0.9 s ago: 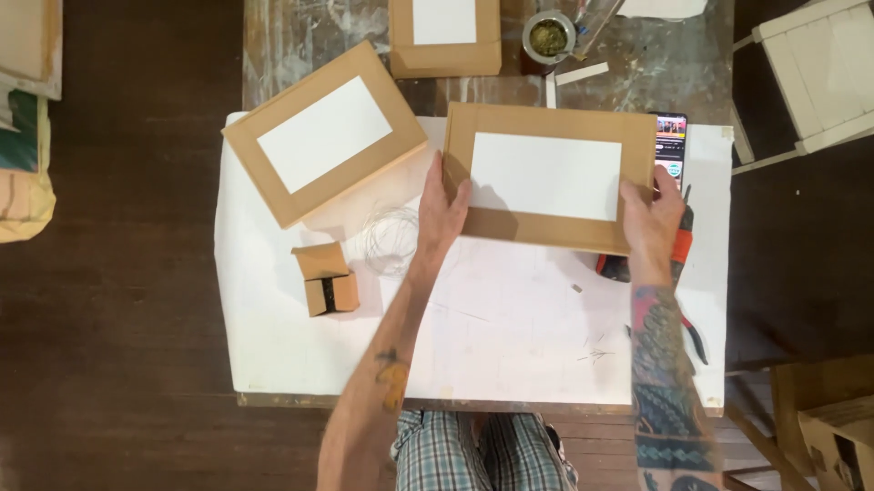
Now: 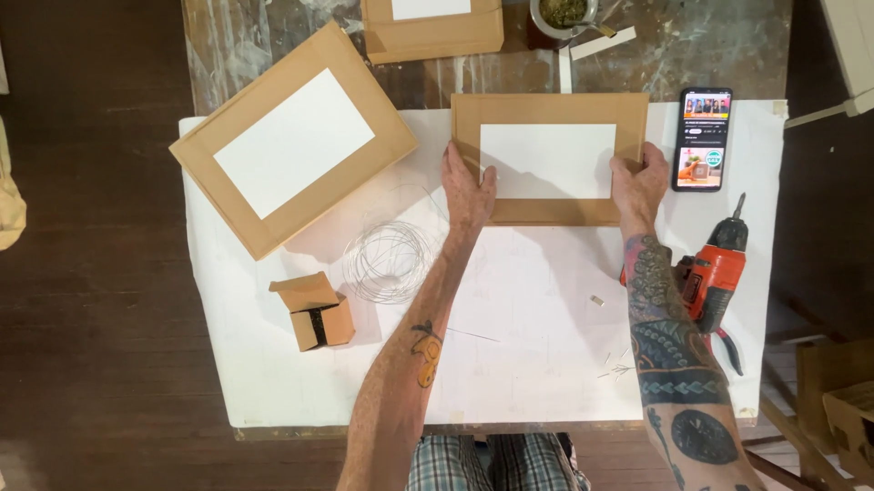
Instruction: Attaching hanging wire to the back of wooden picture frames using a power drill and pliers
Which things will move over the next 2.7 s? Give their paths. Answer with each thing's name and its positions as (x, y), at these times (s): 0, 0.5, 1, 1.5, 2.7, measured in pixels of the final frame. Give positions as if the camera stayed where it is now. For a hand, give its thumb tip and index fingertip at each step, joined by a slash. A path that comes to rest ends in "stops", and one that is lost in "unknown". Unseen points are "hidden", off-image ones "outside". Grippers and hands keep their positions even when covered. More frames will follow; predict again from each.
wooden picture frame with brown and white backing: (294, 142) (294, 142) (296, 141) (280, 142) (528, 265)
left hand: (489, 168)/(450, 142) (492, 176)/(453, 141) (227, 208)/(216, 220) (149, 225)/(154, 215) (506, 201)/(469, 242)
right hand: (613, 162)/(646, 144) (610, 145)/(647, 124) (353, 104)/(375, 75) (381, 101)/(395, 73) (594, 474)/(588, 383)

